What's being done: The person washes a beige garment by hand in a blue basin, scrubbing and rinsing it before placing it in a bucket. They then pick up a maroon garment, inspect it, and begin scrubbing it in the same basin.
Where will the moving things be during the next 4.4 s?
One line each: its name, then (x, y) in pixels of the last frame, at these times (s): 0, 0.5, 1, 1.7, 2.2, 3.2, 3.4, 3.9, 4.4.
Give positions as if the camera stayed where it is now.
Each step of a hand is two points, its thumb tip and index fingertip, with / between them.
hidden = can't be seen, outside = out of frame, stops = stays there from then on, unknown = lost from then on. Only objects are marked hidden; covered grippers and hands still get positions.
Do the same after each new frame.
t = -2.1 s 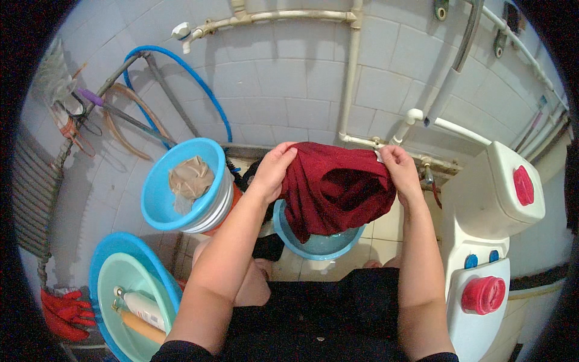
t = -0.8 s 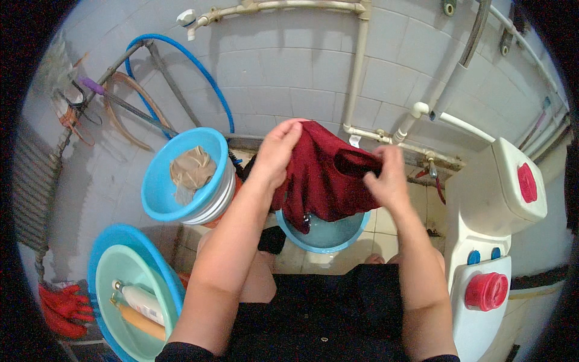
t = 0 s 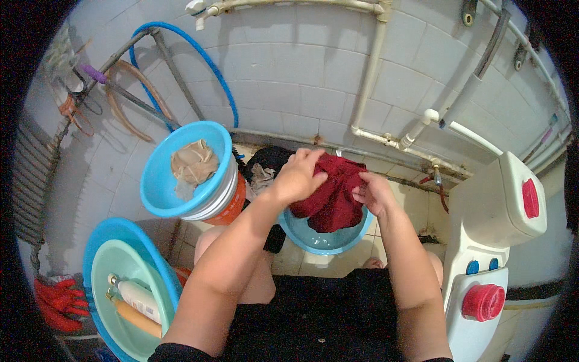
maroon garment: (332, 190) (348, 184) (356, 180) (330, 193) (333, 176) (320, 172) (310, 195) (340, 207) (324, 187)
left hand: (324, 175)/(322, 152) (333, 195)/(334, 185) (324, 163)/(329, 159) (317, 184)/(311, 159) (331, 138)/(349, 143) (288, 112)/(314, 113) (289, 143)/(282, 142) (339, 177)/(337, 155) (307, 133)/(328, 127)
right hand: (360, 175)/(354, 174) (383, 151)/(371, 153) (408, 143)/(396, 141) (384, 159)/(378, 154) (357, 181)/(358, 179) (312, 182)/(301, 181) (337, 180)/(328, 179) (376, 158)/(373, 148) (346, 178)/(356, 157)

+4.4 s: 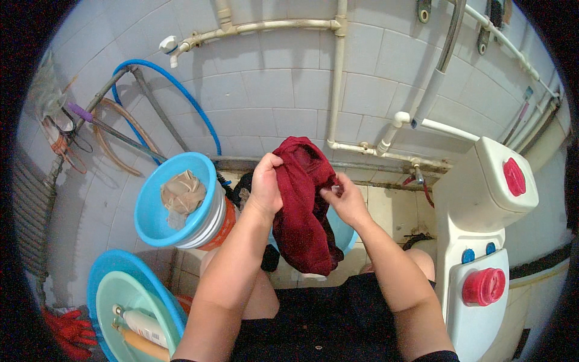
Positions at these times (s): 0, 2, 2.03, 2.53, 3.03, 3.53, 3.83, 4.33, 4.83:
maroon garment: (304, 204) (315, 225) (314, 225) (297, 193) (303, 201) (292, 195) (308, 187) (314, 211) (342, 194)
left hand: (280, 156)/(299, 147) (326, 183)/(322, 166) (323, 179)/(321, 165) (247, 129)/(259, 129) (287, 151)/(305, 154) (255, 141)/(277, 143) (252, 143)/(265, 145) (314, 161)/(324, 162) (336, 195)/(339, 186)
right hand: (325, 192)/(333, 171) (328, 178)/(327, 165) (324, 183)/(328, 162) (348, 182)/(343, 175) (315, 197)/(314, 192) (313, 202)/(310, 185) (386, 155)/(389, 147) (338, 181)/(334, 170) (380, 151)/(360, 141)

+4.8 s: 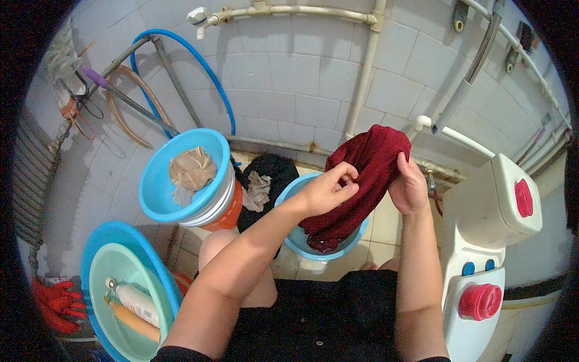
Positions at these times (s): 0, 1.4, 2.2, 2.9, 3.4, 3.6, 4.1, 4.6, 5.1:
maroon garment: (360, 188) (332, 184) (321, 209) (327, 206) (323, 213) (321, 223) (320, 233) (321, 225) (334, 181)
left hand: (354, 188)/(357, 180) (320, 135)/(343, 134) (340, 170)/(341, 173) (300, 184)/(299, 179) (316, 221)/(314, 209) (316, 235)/(315, 222) (314, 233)/(312, 227) (300, 223)/(299, 216) (307, 173)/(312, 169)
right hand: (404, 151)/(386, 138) (318, 211)/(315, 201) (341, 193)/(348, 152) (368, 206)/(366, 190) (337, 223)/(332, 204) (333, 235)/(328, 219) (326, 238)/(326, 237) (345, 217)/(341, 215) (379, 164)/(375, 151)

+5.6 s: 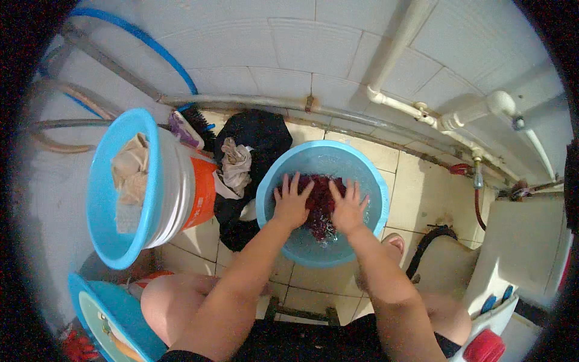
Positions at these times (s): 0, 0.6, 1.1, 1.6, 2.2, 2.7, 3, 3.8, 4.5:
maroon garment: (320, 205) (322, 203) (321, 190) (319, 197) (318, 212) (338, 302) (346, 251) (372, 245) (366, 280)
left hand: (306, 208)/(310, 181) (315, 199)/(313, 184) (310, 203)/(312, 178) (311, 200)/(312, 183) (301, 224)/(295, 214) (283, 262)/(323, 197) (305, 232)/(324, 208) (296, 207)/(293, 185) (300, 272)/(347, 227)
right hand: (336, 208)/(334, 185) (328, 196)/(330, 186) (333, 209)/(338, 188) (327, 203)/(334, 190) (339, 238)/(340, 228) (488, 277)/(471, 224) (480, 189)/(441, 176) (493, 198)/(459, 194) (491, 189)/(462, 181)

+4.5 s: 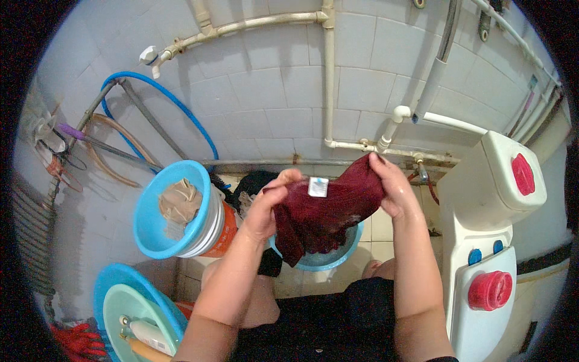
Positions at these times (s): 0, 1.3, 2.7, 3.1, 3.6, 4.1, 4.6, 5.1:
maroon garment: (324, 208) (351, 223) (348, 214) (331, 220) (325, 228) (307, 218) (331, 235) (333, 239)
left hand: (289, 187)/(306, 180) (341, 185)/(358, 183) (334, 179)/(349, 175) (315, 177)/(331, 176) (318, 184)/(332, 186) (294, 168)/(305, 165) (316, 180)/(331, 174) (318, 189)/(333, 184)
right hand: (373, 153)/(362, 158) (506, 273)/(507, 269) (514, 248)/(512, 246) (331, 212)/(332, 196) (337, 173)/(329, 180) (314, 196)/(312, 172) (321, 183)/(327, 162) (324, 182)/(328, 170)

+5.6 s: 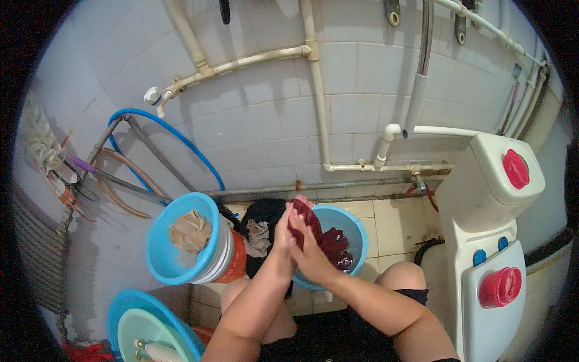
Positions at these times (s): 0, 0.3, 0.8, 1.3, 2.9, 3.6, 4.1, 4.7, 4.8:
maroon garment: (326, 243) (332, 246) (330, 263) (337, 263) (348, 230) (339, 239) (339, 241) (325, 268) (326, 265)
left hand: (292, 210)/(304, 199) (296, 209)/(309, 197) (313, 211)/(325, 199) (318, 212)/(330, 204) (336, 228)/(333, 214) (328, 215)/(340, 204) (326, 218)/(338, 207) (303, 212)/(316, 201) (314, 207)/(330, 206)
right hand: (296, 230)/(302, 205) (296, 230)/(303, 205) (319, 207)/(324, 188) (319, 207)/(327, 188) (390, 174)/(373, 178) (337, 193)/(338, 177) (339, 187)/(341, 174) (304, 218)/(304, 203) (319, 204)/(319, 198)

